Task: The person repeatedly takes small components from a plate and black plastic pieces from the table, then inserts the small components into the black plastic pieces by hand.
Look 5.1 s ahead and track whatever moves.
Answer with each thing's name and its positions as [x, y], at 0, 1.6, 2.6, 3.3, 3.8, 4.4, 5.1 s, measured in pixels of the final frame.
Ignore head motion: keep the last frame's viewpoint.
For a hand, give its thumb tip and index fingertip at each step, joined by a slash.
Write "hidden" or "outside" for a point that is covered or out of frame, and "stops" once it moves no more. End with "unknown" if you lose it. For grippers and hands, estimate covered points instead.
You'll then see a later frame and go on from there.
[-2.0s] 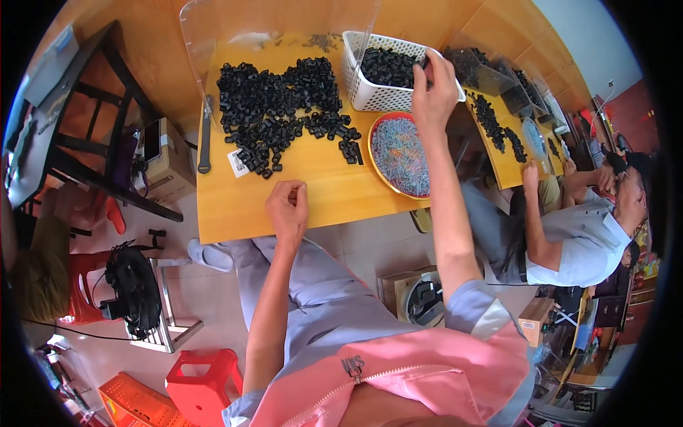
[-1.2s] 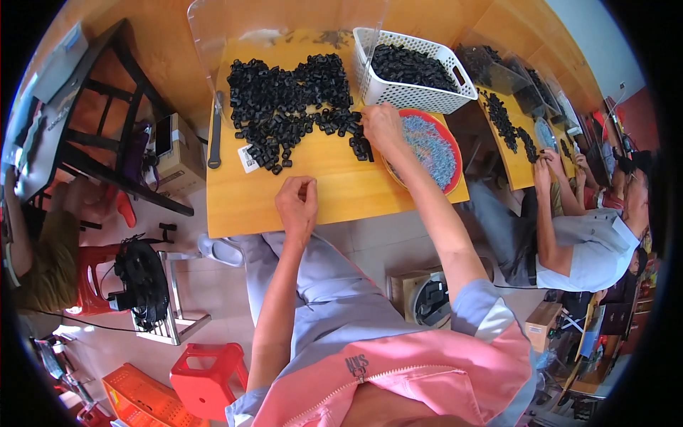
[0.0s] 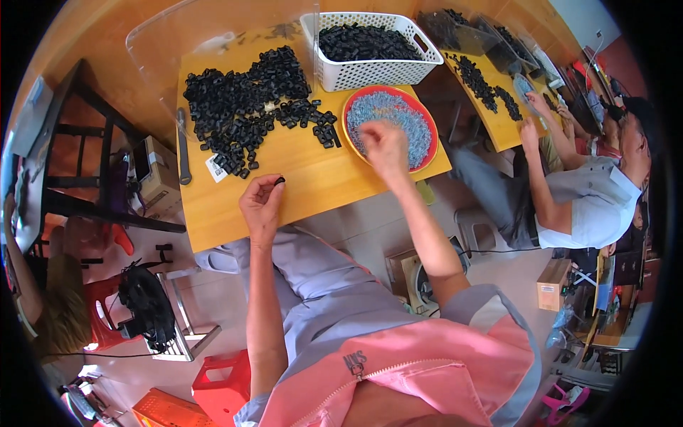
black plastic housing: [280, 180] [288, 179] [289, 177] [285, 179] [285, 180] [281, 179] [305, 194]
small black plastic plunger: hidden hidden hidden hidden [317, 143] [305, 176] [310, 188]
left hand: [280, 186]/[277, 177] [290, 182]/[284, 175] [292, 182]/[288, 174] [289, 183]/[284, 176] [287, 184]/[283, 177] [285, 184]/[280, 174] [304, 200]/[300, 189]
right hand: [361, 139]/[360, 133] [293, 170]/[292, 168] [301, 142]/[284, 126] [302, 141]/[296, 135] [324, 139]/[318, 135] [309, 179]/[304, 170] [314, 191]/[308, 181]

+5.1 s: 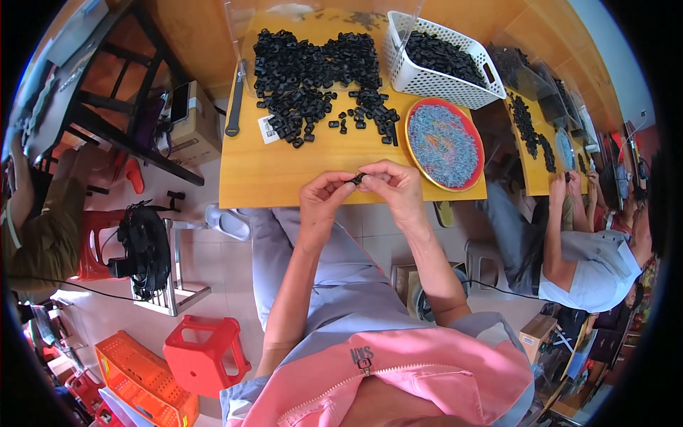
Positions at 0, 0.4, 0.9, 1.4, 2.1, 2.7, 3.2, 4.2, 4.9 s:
black plastic housing: [354, 180] [352, 181] [362, 187] [361, 180] [361, 185] [404, 145] hidden hidden hidden
black plastic housing: hidden hidden hidden hidden hidden hidden hidden [361, 127] [353, 188]
left hand: [352, 186]/[351, 174] [352, 186]/[351, 176] [360, 191]/[362, 184] [358, 182]/[359, 177] [353, 186]/[354, 184] stops
right hand: [365, 179]/[362, 168] [368, 180]/[365, 169] [369, 188]/[367, 182] [368, 187]/[364, 176] [363, 191]/[365, 173] [404, 151]/[409, 135] [485, 98]/[483, 90] [368, 131]/[366, 124] [433, 154]/[434, 147]

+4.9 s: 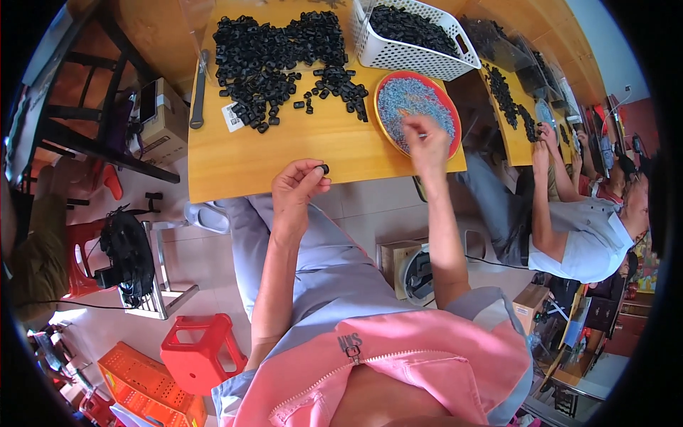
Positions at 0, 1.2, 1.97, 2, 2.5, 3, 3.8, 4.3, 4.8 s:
small black plastic plunger: [309, 110] [309, 110] [309, 110] [309, 110] [309, 104] [320, 160] [325, 168] [329, 172] hidden
right hand: [406, 128]/[406, 120] [348, 168]/[344, 164] [336, 137]/[335, 131] [335, 131]/[335, 125] [317, 112]/[315, 106] [328, 153]/[320, 152] [333, 166]/[330, 160] [335, 170]/[332, 169] [322, 179]/[327, 161]

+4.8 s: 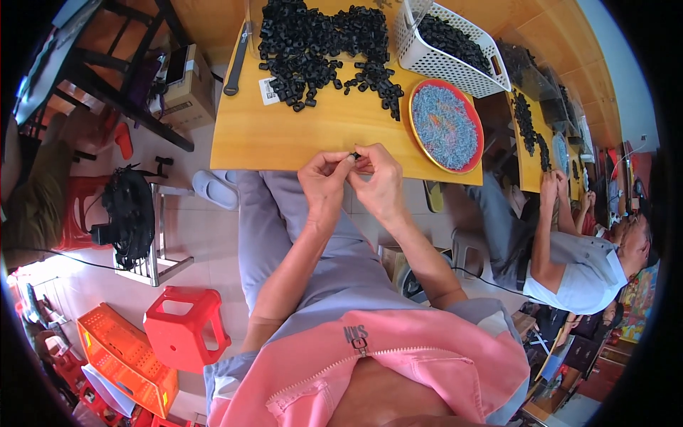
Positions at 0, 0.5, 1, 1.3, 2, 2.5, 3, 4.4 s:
black plastic housing: [354, 156] [357, 160] [388, 134] hidden hidden hidden hidden hidden
left hand: [349, 159]/[348, 154] [346, 160]/[348, 156] [339, 159]/[340, 158] [345, 158]/[344, 158] [343, 156]/[345, 157] [306, 106]/[309, 97] [313, 102]/[315, 95] [341, 129]/[344, 123]
right hand: [349, 167]/[357, 151] [358, 165]/[362, 147] [389, 143]/[392, 125] [502, 60]/[506, 44] [449, 135]/[452, 132] [452, 127]/[451, 125] [459, 122]/[457, 124] [447, 128]/[448, 118]

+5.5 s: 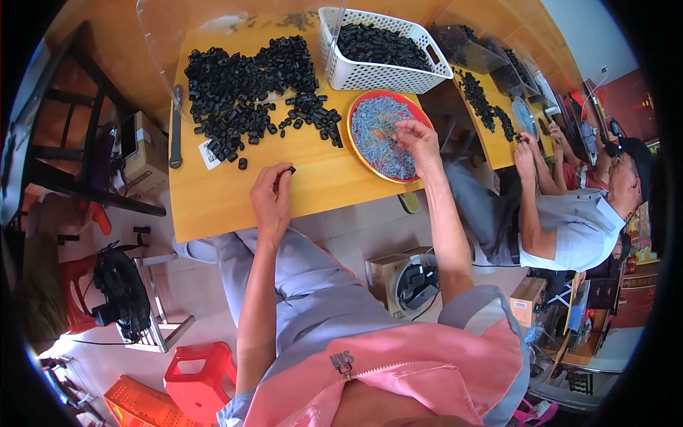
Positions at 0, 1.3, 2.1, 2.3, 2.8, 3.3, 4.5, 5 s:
black plastic housing: [291, 170] [278, 168] [296, 184] [298, 187] [283, 192] [282, 197] [299, 200] [302, 199]
tiny metal spring: [394, 132] [301, 168] [301, 183] hidden hidden hidden hidden hidden
left hand: [287, 174]/[288, 167] [274, 169]/[280, 158] [291, 185]/[291, 178] [294, 189]/[294, 181] [278, 194]/[276, 188] [275, 200]/[274, 192] [292, 203]/[290, 194] [296, 204]/[292, 196]
right hand: [400, 134]/[396, 124] [303, 169]/[302, 168] [303, 183]/[305, 180] [303, 186]/[307, 182] [284, 144]/[292, 136] [298, 149]/[298, 142] [313, 198]/[308, 189] [314, 200]/[309, 192]

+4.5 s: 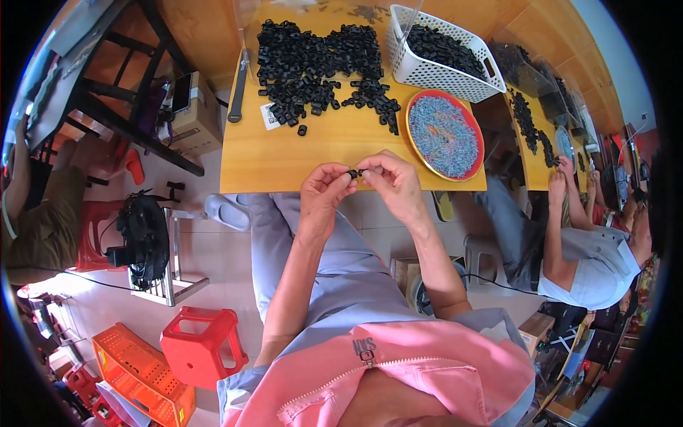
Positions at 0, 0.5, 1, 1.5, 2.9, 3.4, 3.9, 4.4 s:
black plastic housing: [352, 174] [355, 174] [362, 183] [364, 180] [393, 151] hidden hidden hidden
left hand: [345, 176]/[344, 167] [349, 177]/[347, 170] [360, 185]/[357, 180] [360, 183]/[358, 179] [355, 179]/[354, 174] [350, 180]/[349, 175] [386, 268]/[419, 277] [500, 367]/[535, 337]
right hand: [367, 175]/[363, 166] [367, 177]/[363, 169] [371, 181]/[369, 178] [374, 181]/[370, 176] [397, 160]/[399, 142] [496, 111]/[495, 100] [378, 168]/[377, 163] [378, 161]/[377, 158]

